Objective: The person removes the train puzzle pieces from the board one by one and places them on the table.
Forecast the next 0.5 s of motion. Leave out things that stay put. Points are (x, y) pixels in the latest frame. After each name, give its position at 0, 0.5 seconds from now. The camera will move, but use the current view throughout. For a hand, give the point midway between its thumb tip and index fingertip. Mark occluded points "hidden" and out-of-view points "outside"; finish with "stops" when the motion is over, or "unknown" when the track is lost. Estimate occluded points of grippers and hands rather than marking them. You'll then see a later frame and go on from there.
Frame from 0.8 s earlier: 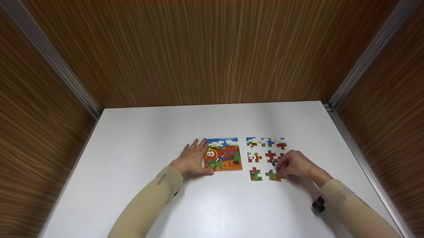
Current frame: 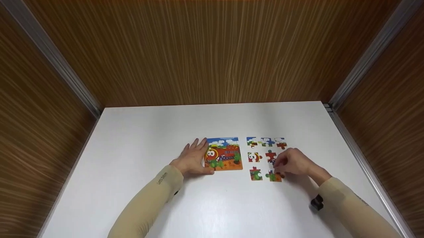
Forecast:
right hand: (277, 167) (261, 160)

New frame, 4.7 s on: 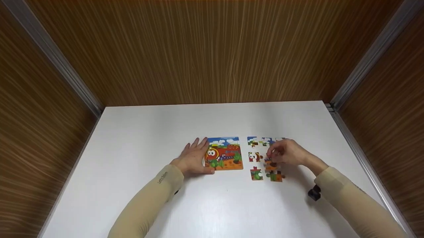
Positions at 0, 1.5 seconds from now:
orange and green corner puzzle piece: (271, 167) (295, 177)
right hand: (274, 157) (297, 169)

